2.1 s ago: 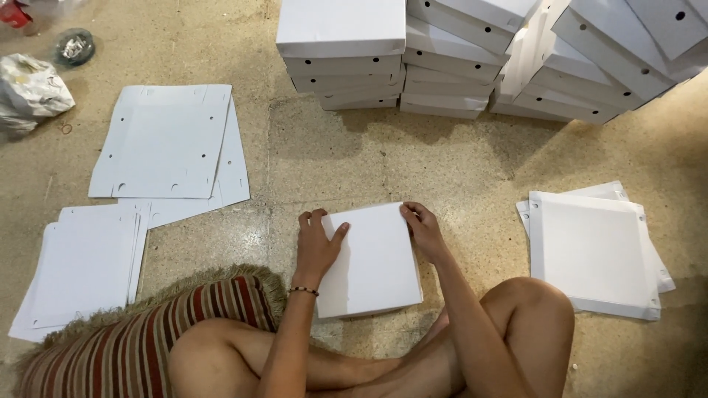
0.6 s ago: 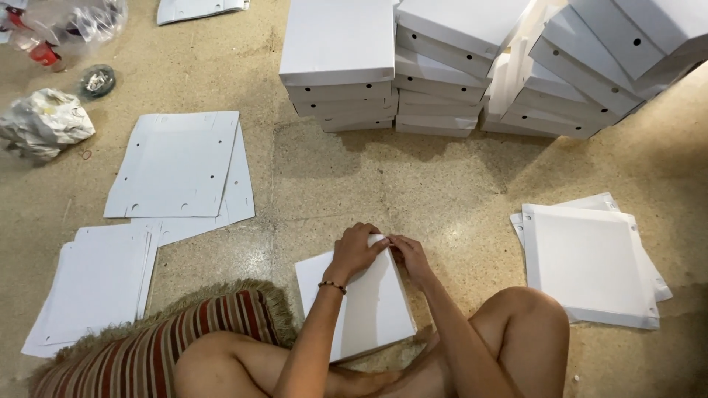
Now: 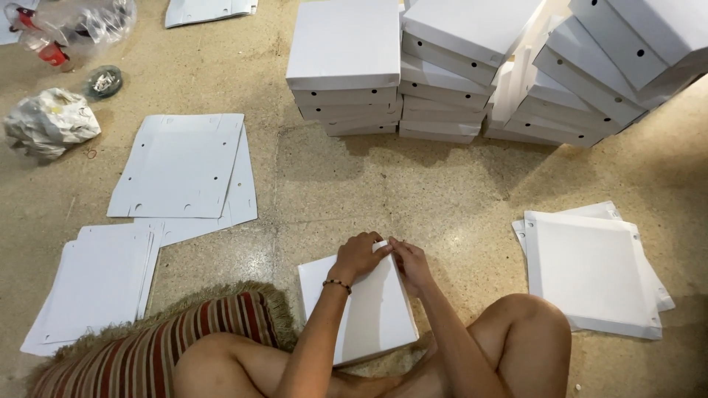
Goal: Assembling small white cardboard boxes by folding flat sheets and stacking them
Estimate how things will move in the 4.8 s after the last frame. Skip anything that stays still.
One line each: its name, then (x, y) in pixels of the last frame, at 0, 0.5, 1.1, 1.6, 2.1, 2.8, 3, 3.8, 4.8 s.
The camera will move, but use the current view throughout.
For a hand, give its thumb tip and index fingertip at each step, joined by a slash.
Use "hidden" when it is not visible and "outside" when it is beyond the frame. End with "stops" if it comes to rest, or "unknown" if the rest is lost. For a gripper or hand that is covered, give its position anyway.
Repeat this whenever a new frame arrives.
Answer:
white cardboard box with lid: (358, 304) (358, 306) (358, 283) (365, 261) (295, 182) (268, 137) stops
white and grey cardboard lid sheet: (590, 272) (590, 272) (590, 272) (590, 272) (590, 272) (590, 272) (590, 272) (584, 269) (477, 193)
left hand: (391, 245)/(382, 244) (372, 253)/(360, 234) (313, 276)/(305, 273) (294, 272)/(309, 264) (334, 283)/(300, 267) (335, 280)/(303, 266) (338, 281)/(304, 266) (348, 285)/(309, 267) (336, 287)/(306, 271)
right hand: (389, 240)/(385, 247) (390, 248)/(391, 252) (393, 298)/(401, 277) (400, 286)/(408, 272) (317, 199)/(332, 196) (356, 183)/(375, 162) (499, 242)/(527, 235) (510, 262)/(543, 243) (515, 216)/(513, 227)

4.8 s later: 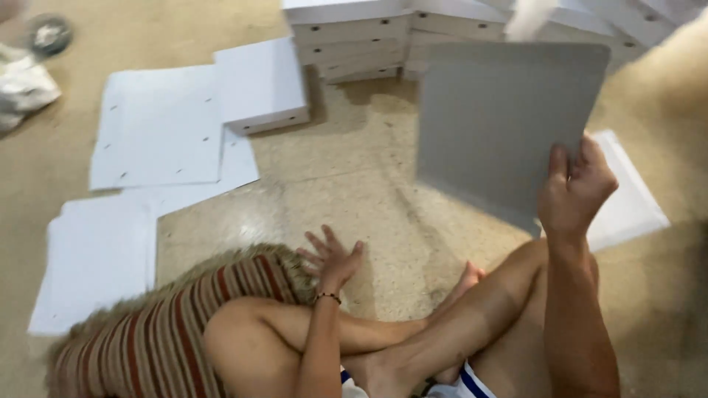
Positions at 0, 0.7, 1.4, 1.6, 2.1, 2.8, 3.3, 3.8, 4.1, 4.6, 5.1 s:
white and grey cardboard lid sheet: (506, 130) (380, 202) (402, 191) (399, 190) (374, 186) (346, 220) (346, 223) (344, 231) (350, 228) (370, 200) (405, 221)
left hand: (358, 241)/(323, 229) (341, 244)/(344, 230) (375, 253)/(371, 243) (382, 249)/(381, 246) (380, 240)/(378, 237) (386, 247)/(387, 248) (385, 248)/(389, 248) (387, 252)/(387, 249) (391, 248)/(394, 239) (410, 260)/(413, 252) (420, 287)/(418, 296)
right hand: (554, 150)/(552, 161) (430, 204)/(452, 183) (380, 244)/(385, 236) (384, 243)/(389, 234) (390, 249)/(392, 242) (397, 248)/(394, 245) (397, 249)/(397, 245) (402, 252)/(402, 246) (405, 261)/(398, 242) (398, 300)/(405, 262) (452, 206)/(465, 193)

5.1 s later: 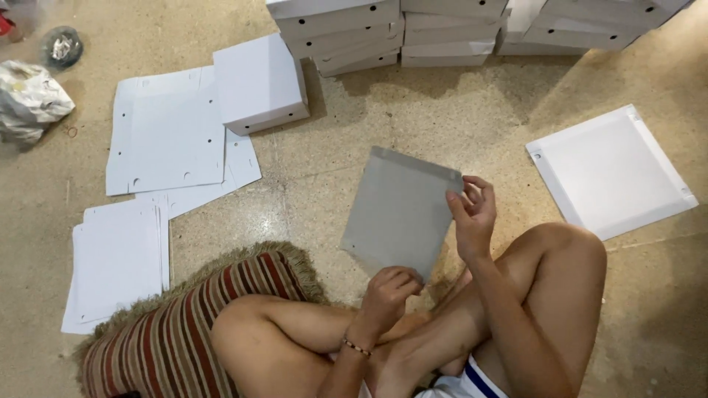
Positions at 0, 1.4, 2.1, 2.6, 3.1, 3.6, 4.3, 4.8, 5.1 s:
white and grey cardboard lid sheet: (400, 214) (351, 206) (346, 207) (339, 210) (351, 209) (374, 238) (379, 250) (376, 255) (373, 253)
left hand: (419, 281)/(418, 290) (391, 245)/(395, 247) (399, 249)/(391, 240) (398, 252)/(388, 242) (391, 249)/(390, 241) (429, 289)/(429, 285) (396, 198)/(395, 194) (406, 216)/(403, 212) (404, 217)/(402, 213)
right hand: (451, 196)/(465, 182) (400, 244)/(400, 245) (399, 247)/(397, 246) (398, 255)/(390, 249) (399, 260)/(389, 253) (420, 203)/(421, 200) (414, 208)/(412, 205) (413, 213)/(414, 211) (411, 215)/(411, 213)

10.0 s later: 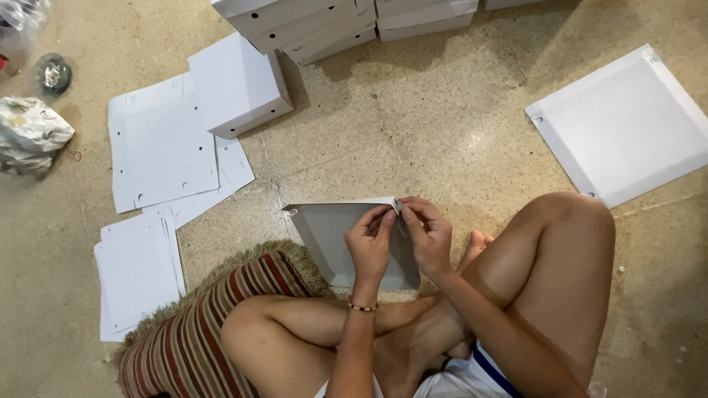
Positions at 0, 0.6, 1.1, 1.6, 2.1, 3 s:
white and grey cardboard lid sheet: (354, 243) (352, 246) (351, 251) stops
left hand: (393, 212)/(391, 206) (388, 215)/(389, 214) (391, 218)/(396, 216) (390, 220)/(393, 223) (379, 221)/(384, 221) (392, 216)/(389, 215)
right hand: (406, 207)/(400, 207) (400, 212)/(396, 210) (399, 216)/(403, 216) (397, 220)/(400, 221) (392, 221)/(391, 217) (398, 229)/(391, 220)

